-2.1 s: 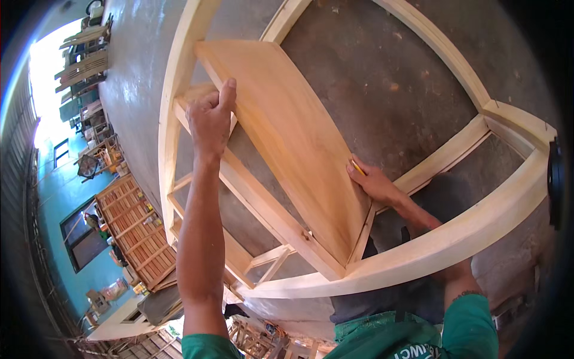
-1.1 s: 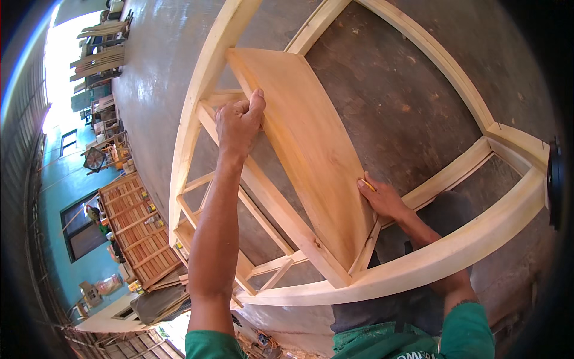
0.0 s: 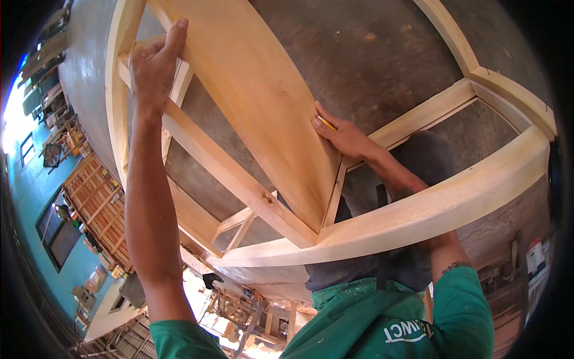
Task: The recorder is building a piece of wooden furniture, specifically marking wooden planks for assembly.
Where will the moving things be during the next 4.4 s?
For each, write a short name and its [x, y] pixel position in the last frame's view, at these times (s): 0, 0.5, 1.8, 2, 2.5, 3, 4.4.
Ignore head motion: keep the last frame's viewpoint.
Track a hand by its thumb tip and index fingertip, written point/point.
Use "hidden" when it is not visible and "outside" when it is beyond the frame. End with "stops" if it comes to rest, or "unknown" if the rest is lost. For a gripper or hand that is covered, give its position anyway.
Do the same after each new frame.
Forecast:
yellow pencil: [326, 123] [326, 120] [325, 124] [320, 125] [345, 130] [376, 136] [328, 131]
left hand: [187, 21]/[182, 47] [191, 32]/[177, 62] [271, 131]/[245, 110] [277, 142]/[257, 122] [281, 147]/[260, 127] [278, 149]/[257, 133] [275, 161]/[223, 141]

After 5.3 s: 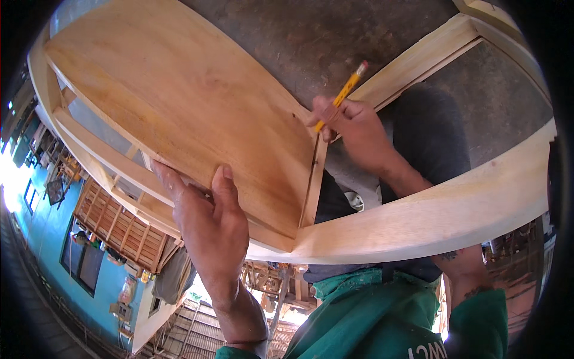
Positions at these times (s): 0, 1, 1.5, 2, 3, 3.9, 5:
wide wooden board: [184, 103] [178, 107] [180, 105] [181, 105] [180, 106] [197, 101] [201, 100]
yellow pencil: [342, 96] [311, 183] [310, 184] [309, 183] [310, 185] [356, 94] [319, 108]
right hand: [319, 107]/[312, 122] [303, 215]/[304, 217] [301, 217]/[304, 219] [301, 216]/[303, 219] [300, 219]/[304, 221] [342, 107]/[342, 115] [322, 112]/[329, 117]

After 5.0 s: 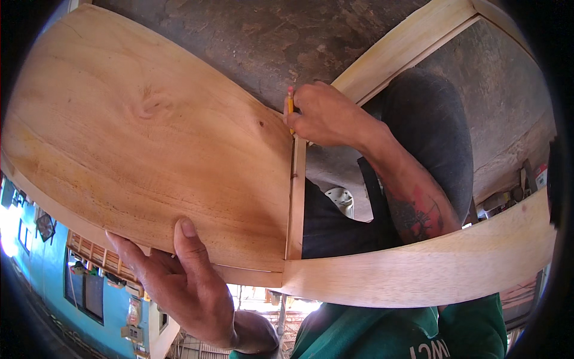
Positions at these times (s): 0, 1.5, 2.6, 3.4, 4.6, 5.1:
wide wooden board: [143, 139] [134, 139] [137, 136] [137, 108] outside outside
yellow pencil: [291, 109] [287, 113] [287, 109] [321, 61] hidden hidden
left hand: [177, 227]/[117, 217] [178, 224]/[119, 210] [180, 218]/[119, 209] [213, 170]/[147, 171] [255, 191]/[250, 177] [250, 195]/[246, 184]
right hand: [294, 115]/[304, 117] [284, 113]/[300, 117] [282, 105]/[299, 115] [299, 71]/[300, 60] outside unknown

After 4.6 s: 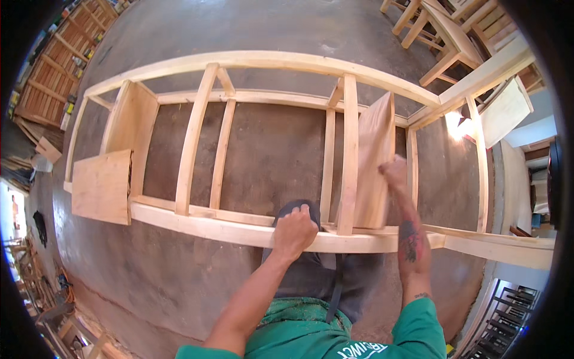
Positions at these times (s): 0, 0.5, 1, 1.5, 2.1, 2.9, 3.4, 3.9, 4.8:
wide wooden board: [375, 162] [386, 165] [369, 158] [366, 161] [347, 150] [363, 146] [361, 142] [361, 142] [351, 147]
yellow pencil: hidden [409, 157] [397, 161] [386, 161] [368, 166] [371, 176] [370, 180] [370, 181] [363, 183]
left hand: [305, 218]/[304, 213] [306, 216]/[303, 212] [305, 218]/[303, 215] [301, 218]/[298, 214] [282, 220]/[283, 216] [353, 121]/[336, 101] [350, 120]/[340, 101] [351, 121]/[339, 102] [339, 165]/[355, 163]
right hand: [381, 166]/[385, 162] [400, 169]/[399, 156] [382, 171]/[383, 157] [371, 170]/[373, 157] [356, 174]/[359, 164] [362, 184]/[367, 169] [362, 184]/[365, 171] [361, 183]/[365, 171] [358, 185]/[359, 173]

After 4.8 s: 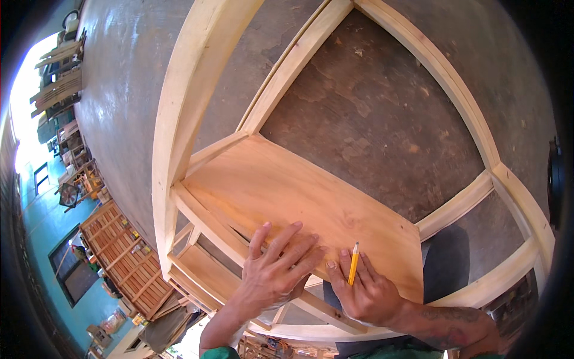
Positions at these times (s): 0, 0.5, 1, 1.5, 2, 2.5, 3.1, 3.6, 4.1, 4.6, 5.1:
wide wooden board: [307, 206] [298, 206] [297, 207] [298, 209] [300, 206] [293, 207] [302, 207] [310, 204] [325, 215] [308, 211] [297, 207]
yellow pencil: [353, 264] [361, 267] [361, 272] [350, 278] [356, 266] [368, 267] [350, 272] [362, 276] [351, 255] [366, 258] [369, 260]
left hand: [303, 271]/[322, 248] [303, 268]/[320, 253] [305, 270]/[320, 258] [303, 272]/[318, 263] [307, 266]/[322, 257] [315, 267]/[325, 257] [300, 267]/[317, 257] [307, 268]/[318, 256] [289, 258]/[304, 255] [291, 257]/[309, 234] [296, 254]/[306, 238]
right hand: [341, 284]/[335, 264] [341, 287]/[337, 266] [339, 291]/[337, 269] [335, 293]/[330, 272] [341, 287]/[336, 265] [344, 287]/[343, 266] [335, 291]/[331, 269] [337, 293]/[334, 269] [341, 282]/[344, 256] [348, 285]/[348, 258] [352, 285]/[348, 259]

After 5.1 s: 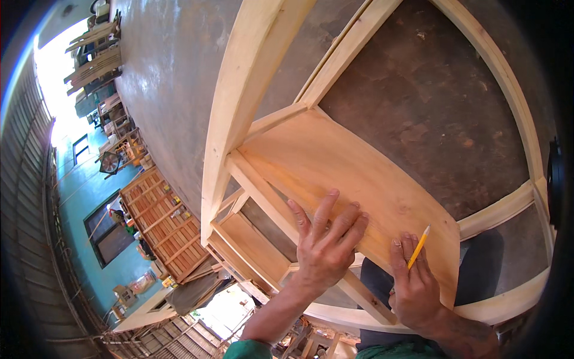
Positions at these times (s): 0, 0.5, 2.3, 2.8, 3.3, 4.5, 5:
wide wooden board: [357, 184] [353, 183] [324, 190] [322, 189] [321, 188] [333, 189] [335, 184]
yellow pencil: [418, 249] [426, 257] [267, 121] [265, 123] [263, 123] [363, 138] [318, 110]
left hand: [350, 233]/[363, 217] [354, 235]/[368, 217] [357, 242]/[358, 231] [355, 247]/[354, 231] [351, 241]/[352, 230] [339, 259]/[349, 233] [347, 247]/[348, 228]
right hand: [397, 272]/[399, 244] [400, 279]/[408, 242] [261, 121]/[253, 129] [259, 126]/[251, 134] [257, 125]/[251, 134] [342, 125]/[336, 125] [314, 109]/[310, 112]

